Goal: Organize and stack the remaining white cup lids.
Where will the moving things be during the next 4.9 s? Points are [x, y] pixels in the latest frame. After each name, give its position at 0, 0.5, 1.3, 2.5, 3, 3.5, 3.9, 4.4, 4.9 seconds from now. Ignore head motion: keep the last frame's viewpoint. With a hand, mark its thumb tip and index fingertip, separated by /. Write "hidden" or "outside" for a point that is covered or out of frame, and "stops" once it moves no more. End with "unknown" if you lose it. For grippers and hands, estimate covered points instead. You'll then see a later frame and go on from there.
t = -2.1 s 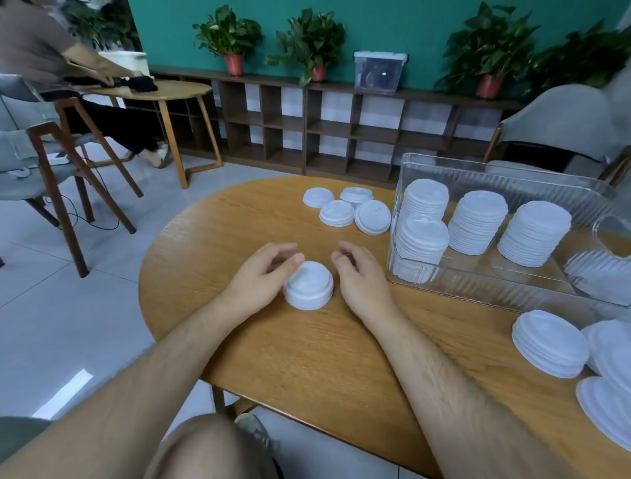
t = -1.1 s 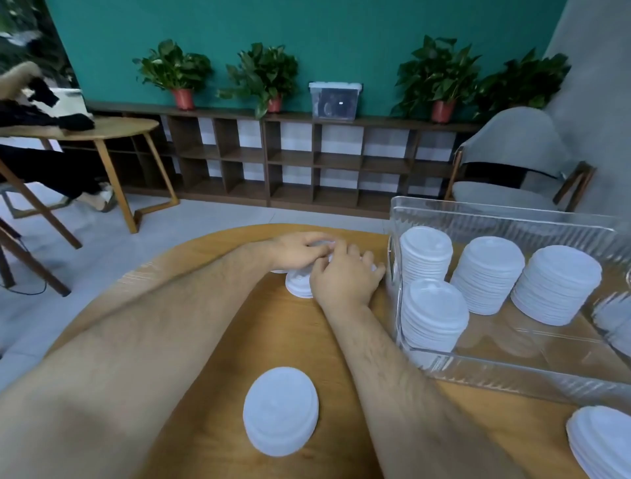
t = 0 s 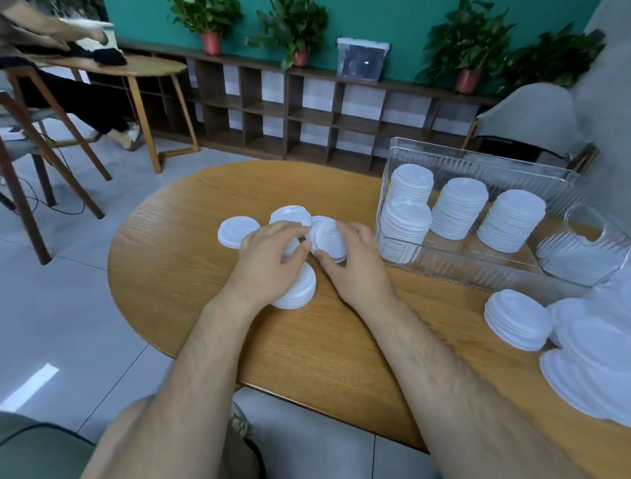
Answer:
white cup lid: [329, 240] [315, 243] [290, 257] [289, 279] [289, 279] [289, 279] hidden hidden hidden
white cup lid: [291, 215] [291, 215] [291, 215] [290, 217] [289, 217] [293, 238] [288, 269] [291, 276] [291, 277]
left hand: [308, 241]/[310, 230] [313, 272]/[301, 220] [290, 279]/[285, 243] [290, 217]/[280, 197] [287, 222]/[280, 216] [291, 249]/[285, 221] [288, 286]/[288, 250] [291, 287]/[292, 259] [316, 232]/[313, 221]
right hand: [318, 251]/[337, 224] [312, 257]/[322, 232] [290, 275]/[302, 234] [304, 218]/[310, 201] [299, 222]/[305, 207] [305, 251]/[308, 225] [297, 283]/[295, 247] [299, 282]/[292, 255] [332, 247]/[330, 245]

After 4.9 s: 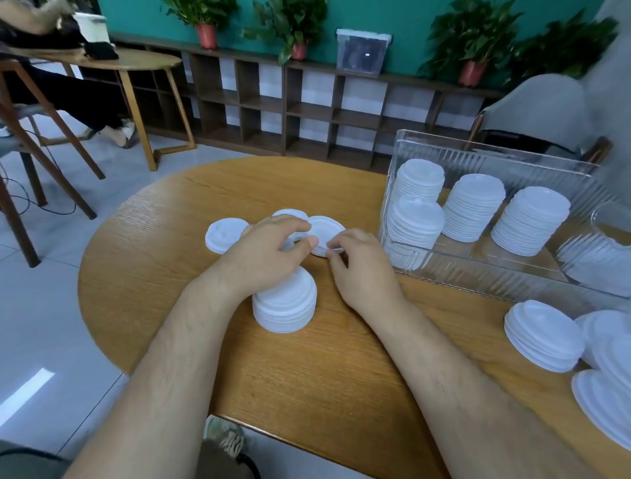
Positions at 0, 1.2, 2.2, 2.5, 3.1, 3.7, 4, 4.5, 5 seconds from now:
white cup lid: [324, 234] [291, 238] [309, 289] [309, 289] [309, 289] hidden hidden hidden hidden
white cup lid: hidden hidden [322, 245] [322, 242] [310, 221] [310, 263] [307, 283] stops
left hand: [313, 237]/[311, 224] [297, 267]/[288, 213] [310, 262]/[307, 242] [307, 241]/[308, 231] [310, 263]/[297, 188] [311, 290]/[309, 240] [306, 309]/[306, 263] [294, 270]/[287, 241] [256, 253]/[255, 243]
right hand: [332, 252]/[330, 249] [321, 235]/[311, 216] [333, 252]/[325, 241] [335, 254]/[331, 254] [335, 220]/[331, 210] [315, 283]/[312, 232] [311, 305]/[305, 262] [319, 259]/[305, 242] [322, 228]/[297, 241]

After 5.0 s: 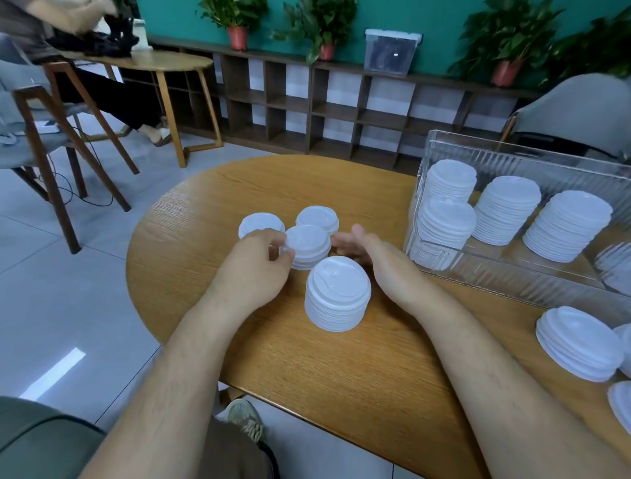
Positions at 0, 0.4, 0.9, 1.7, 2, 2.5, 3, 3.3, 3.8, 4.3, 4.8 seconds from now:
white cup lid: [306, 241] [320, 223] [351, 249] [338, 279] [339, 279] [339, 279] [339, 279] hidden hidden hidden hidden
white cup lid: hidden [308, 253] [308, 253] [308, 253] [308, 253] [315, 240] [336, 231] [344, 253] [342, 275] stops
left hand: [289, 246]/[287, 236] [307, 234]/[301, 215] [340, 268]/[334, 231] [331, 295]/[334, 256] [289, 248]/[287, 234] [298, 247]/[308, 239] [325, 243]/[319, 214] [331, 275]/[327, 233] [334, 299]/[334, 256] [332, 264]/[324, 229] [305, 238]/[308, 208]
right hand: [354, 224]/[328, 237] [351, 223]/[341, 213] [351, 268]/[356, 233] [344, 290]/[340, 264] [356, 232]/[333, 235] [359, 225]/[332, 234] [349, 248]/[352, 213] [359, 274]/[347, 231] [357, 299]/[340, 253] [361, 249]/[343, 222] [353, 238]/[350, 206]

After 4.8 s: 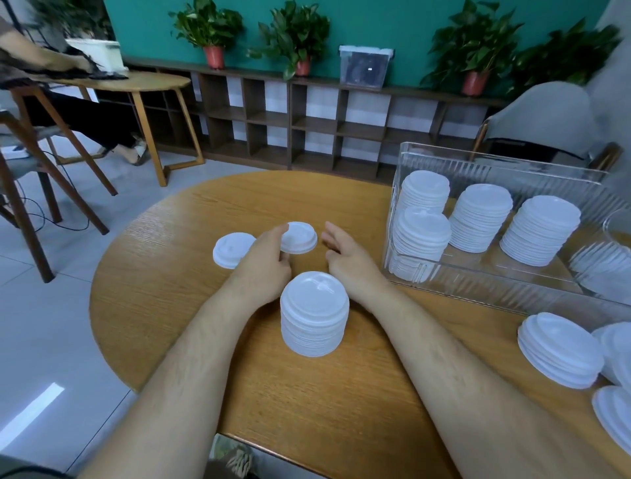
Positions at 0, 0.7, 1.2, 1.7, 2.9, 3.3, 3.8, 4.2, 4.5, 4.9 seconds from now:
white cup lid: [298, 237] [307, 238] [313, 252] [316, 288] [314, 294] [314, 294] [314, 294] hidden hidden hidden
white cup lid: [235, 250] [235, 250] [235, 250] [235, 250] [252, 253] [288, 262] [306, 240] [315, 278] [309, 296] [312, 299]
left hand: [281, 257]/[284, 226] [296, 247]/[295, 230] [309, 271]/[297, 235] [308, 311]/[306, 260] [265, 264]/[237, 240] [299, 277]/[286, 255] [301, 258]/[289, 225] [308, 300]/[301, 245] [307, 319]/[306, 263] [307, 323]/[309, 267]
right hand: [331, 254]/[327, 222] [321, 250]/[323, 231] [326, 265]/[330, 224] [338, 305]/[324, 258] [334, 260]/[321, 252] [327, 266]/[318, 248] [341, 243]/[333, 223] [328, 290]/[323, 249] [321, 309]/[315, 271] [325, 317]/[314, 280]

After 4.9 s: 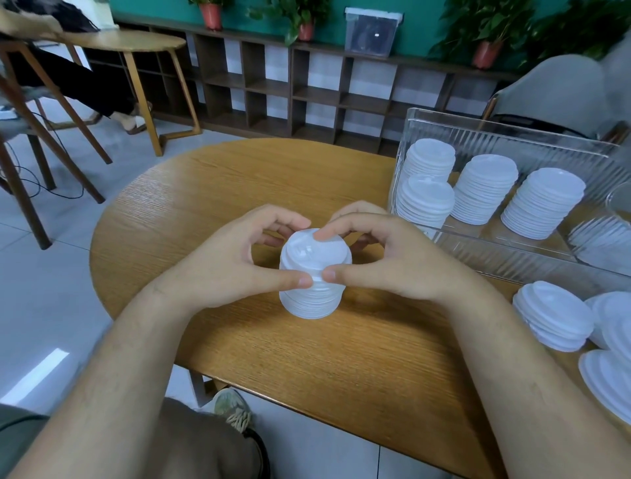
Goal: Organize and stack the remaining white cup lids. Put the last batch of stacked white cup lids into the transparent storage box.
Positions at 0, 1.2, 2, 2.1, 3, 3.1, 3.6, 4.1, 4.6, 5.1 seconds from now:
stack of white cup lids: [314, 276] [410, 285] [534, 212] [527, 218] [483, 224] stops
left hand: [308, 281]/[312, 228] [405, 330]/[403, 259] [546, 245]/[549, 229] [534, 246]/[538, 236] [494, 228]/[483, 199] [496, 227]/[487, 198] [612, 339]/[622, 330] outside outside outside/[615, 323]
right hand: [326, 276]/[316, 241] [451, 288]/[428, 265] [571, 207]/[551, 190] [559, 216]/[542, 198] [503, 221]/[492, 203] [508, 221]/[499, 200] outside/[620, 339] outside outside outside

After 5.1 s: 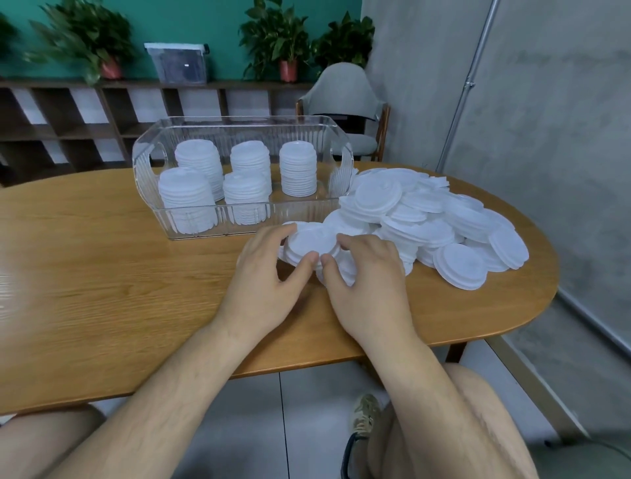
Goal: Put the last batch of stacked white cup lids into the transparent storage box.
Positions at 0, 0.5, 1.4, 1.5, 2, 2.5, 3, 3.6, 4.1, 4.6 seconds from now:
small bunch of white cup lids: [311, 243] [234, 276] [229, 287] stops
white cup lid: [345, 267] [345, 267] [358, 264] [357, 264] [313, 254] [229, 262] [223, 276] [228, 276] stops
white cup lid: hidden hidden hidden hidden [344, 272] [344, 272] [344, 272] [344, 272] [348, 270] [319, 270]
left hand: [314, 254]/[300, 228] [238, 282]/[227, 267] [357, 272]/[347, 242] [355, 274]/[344, 241] [312, 264]/[302, 232] [229, 271]/[224, 243] [221, 289]/[215, 258] [264, 277]/[266, 251] [342, 283]/[336, 262] [318, 281]/[309, 243]
right hand: [327, 256]/[339, 235] [249, 282]/[259, 269] [359, 278]/[379, 255] [358, 277]/[376, 254] [320, 273]/[336, 245] [254, 277]/[257, 254] [237, 291]/[242, 268] [271, 283]/[269, 261] [352, 286]/[363, 263] [331, 280]/[336, 257]

